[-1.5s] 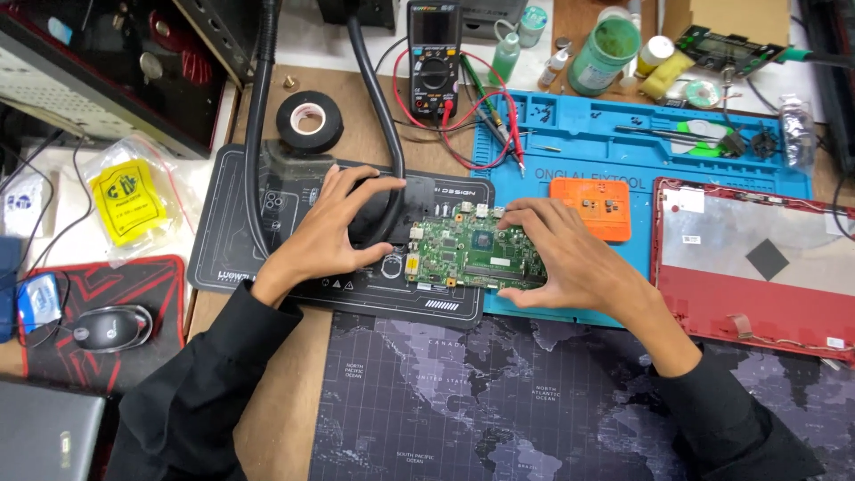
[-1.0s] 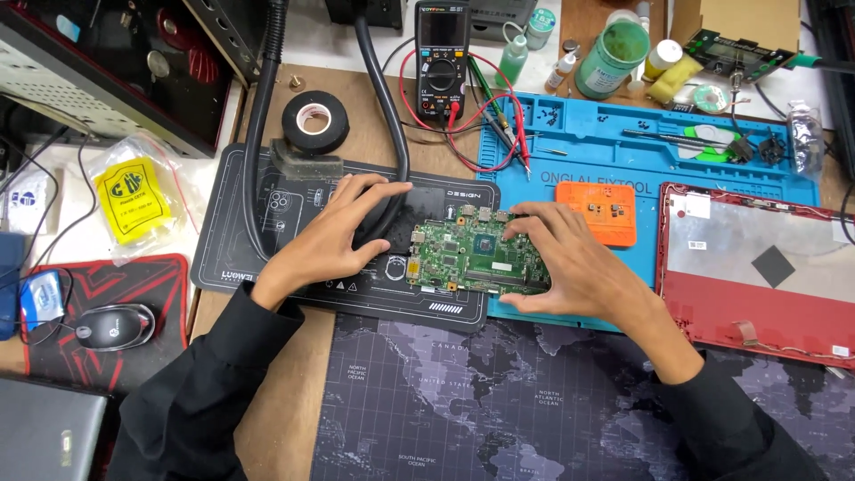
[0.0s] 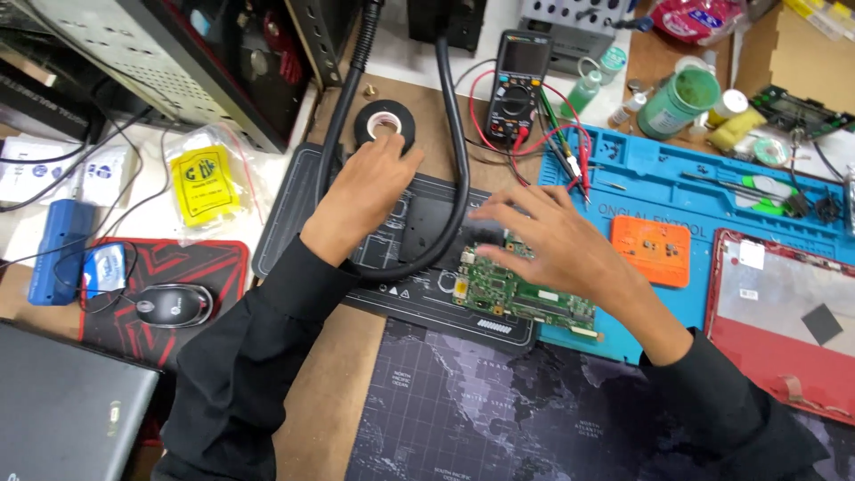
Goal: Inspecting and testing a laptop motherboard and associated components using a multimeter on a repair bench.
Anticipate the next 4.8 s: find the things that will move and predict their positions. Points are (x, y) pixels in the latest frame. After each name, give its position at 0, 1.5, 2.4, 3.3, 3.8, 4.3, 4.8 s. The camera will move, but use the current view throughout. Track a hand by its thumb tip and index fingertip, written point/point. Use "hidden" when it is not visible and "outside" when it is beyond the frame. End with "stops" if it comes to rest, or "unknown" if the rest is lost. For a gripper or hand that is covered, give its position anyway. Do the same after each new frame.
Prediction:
green laptop motherboard: (525, 290) (525, 290) (525, 290) (528, 277) (528, 269) stops
dark gray L-shaped plate: hidden (445, 164) (419, 79) (417, 89) stops
left hand: (380, 174)/(409, 164) (413, 168)/(433, 148) (422, 125)/(436, 111) (476, 317)/(519, 235) (474, 304)/(527, 218) stops
right hand: (476, 253)/(471, 215) (490, 180)/(485, 164) (450, 131)/(449, 133) (567, 334)/(583, 252) (566, 323)/(586, 253) (566, 322)/(586, 254) (665, 291)/(670, 215)

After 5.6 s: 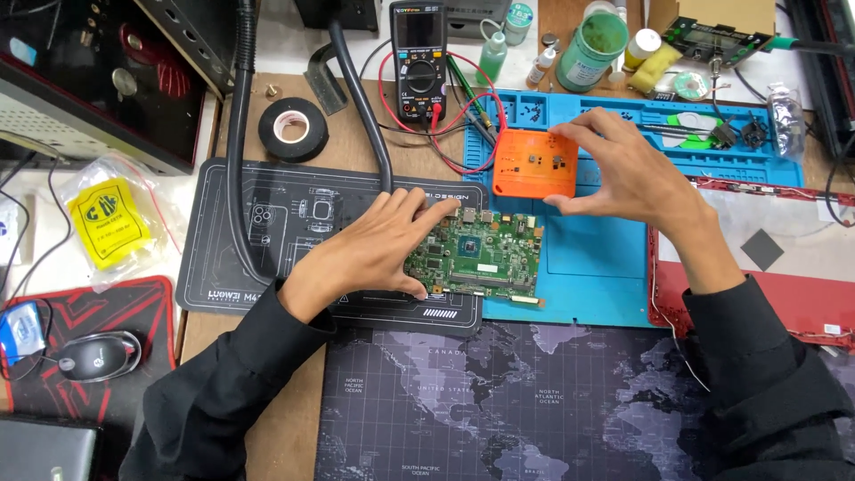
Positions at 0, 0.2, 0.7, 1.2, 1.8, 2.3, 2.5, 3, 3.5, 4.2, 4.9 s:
orange parts tray: (536, 164) (530, 178) (482, 185) (482, 193) stops
red and black test probes with leads: (492, 118) (492, 118) (492, 118) (500, 128) (494, 131) (505, 91) (520, 77) (461, 41) (601, 64) (783, 103) (752, 100)
left hand: (420, 301)/(457, 199) (420, 307)/(461, 204) (421, 312)/(456, 209) (422, 312)/(455, 210) (425, 317)/(454, 209) (406, 66)/(403, 52) (404, 42)/(383, 21) (375, 38)/(386, 12) (310, 12)/(331, 11) (410, 21)/(413, 14) (416, 29)/(386, 11)
right hand: (552, 203)/(555, 136) (550, 217)/(550, 147) (497, 219)/(496, 154) (503, 135)/(502, 100) (484, 149)/(493, 135) (499, 107)/(511, 101) (502, 80)/(524, 101) (449, 10)/outside (588, 63)/(544, 64) (767, 94)/(747, 70) (749, 61)/(759, 6)

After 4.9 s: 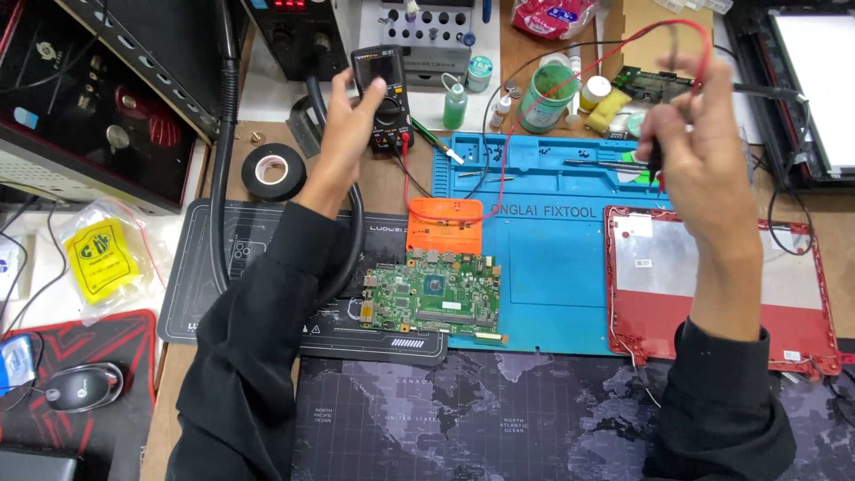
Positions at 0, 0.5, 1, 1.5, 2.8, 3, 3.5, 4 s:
red and black test probes with leads: (661, 144) (750, 129) (784, 180) (606, 239) (595, 143) (672, 162) (699, 159) (764, 148)
left hand: (379, 81)/(356, 64) (525, 221)/(469, 121) (515, 173)/(508, 154) (486, 80)/(487, 93) (464, 87)/(472, 59) (436, 83)/(450, 84) (408, 85)/(412, 84) (406, 124)/(415, 116)
right hand: (660, 110)/(661, 65) (817, 80)/(777, 97) unknown

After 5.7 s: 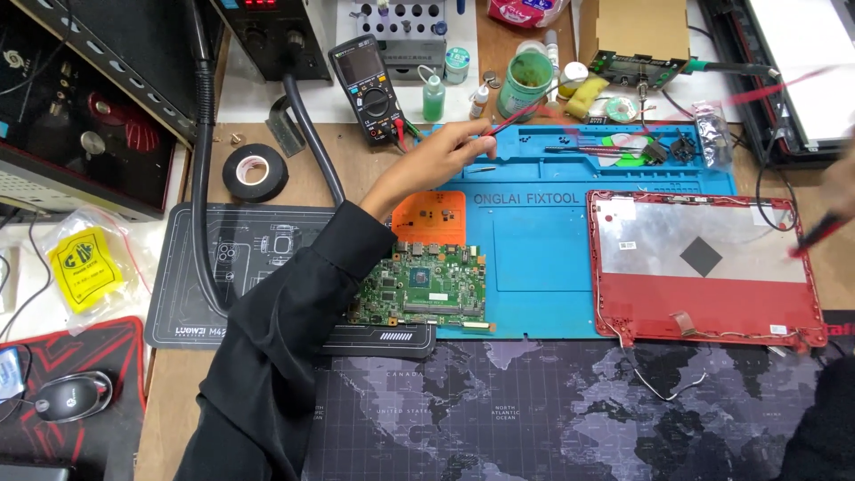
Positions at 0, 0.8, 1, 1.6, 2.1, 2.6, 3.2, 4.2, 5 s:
red and black test probes with leads: (820, 232) (750, 277) (736, 273) (595, 160) (650, 153) (616, 133) (744, 276) (758, 221) (770, 233)
left hand: (494, 141)/(493, 159) (482, 134)/(486, 167) (479, 143)/(480, 174) (449, 121)/(457, 147) (464, 128)/(477, 136) (482, 162)/(488, 159) (588, 214)/(585, 206) (437, 193)/(437, 192) (386, 268)/(379, 263)

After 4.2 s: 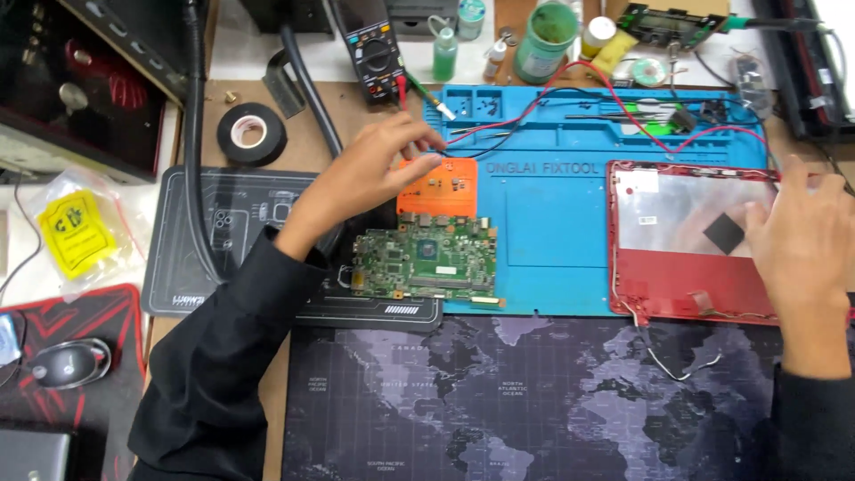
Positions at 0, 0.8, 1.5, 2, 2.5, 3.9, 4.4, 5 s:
red and black test probes with leads: (782, 194) (803, 207) stops
left hand: (442, 159)/(442, 158) (387, 239)/(380, 234) stops
right hand: (756, 201)/(789, 159) (483, 305)/(476, 240) (481, 297)/(476, 226) (483, 299)/(479, 228) (480, 298)/(469, 228) (477, 298)/(469, 225) (472, 296)/(472, 223) (482, 261)/(484, 204)

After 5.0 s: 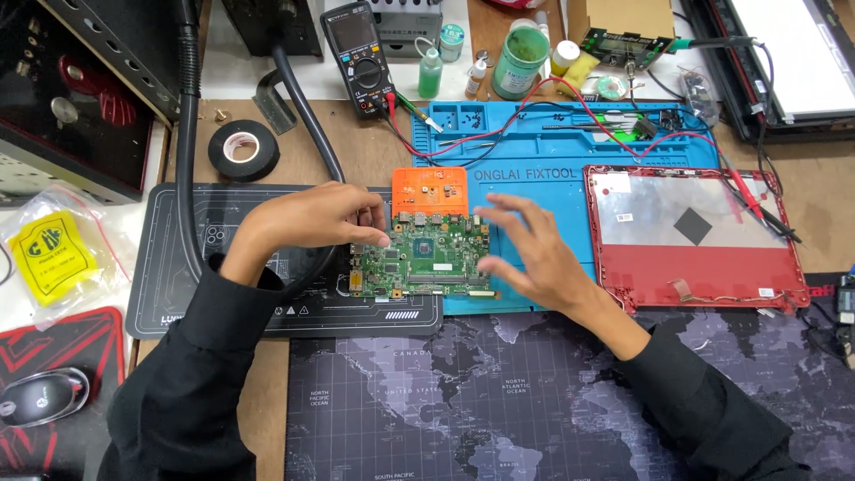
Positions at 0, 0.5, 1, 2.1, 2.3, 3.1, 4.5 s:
small amber bottle with white nozzle: (476, 76) (477, 78) (494, 101) (557, 161) (604, 147) (512, 232) (505, 236)
left hand: (380, 241)/(376, 238) (453, 158)/(448, 151) (450, 122)/(455, 106) (456, 116)/(460, 98) (435, 100)/(445, 97) (413, 213)/(391, 208) (393, 205)/(369, 206)
right hand: (477, 265)/(475, 210) (474, 97)/(487, 69) (469, 103)/(483, 94) (537, 156)/(559, 145) (586, 150)/(598, 140) (511, 238)/(510, 225) (498, 240)/(497, 229)

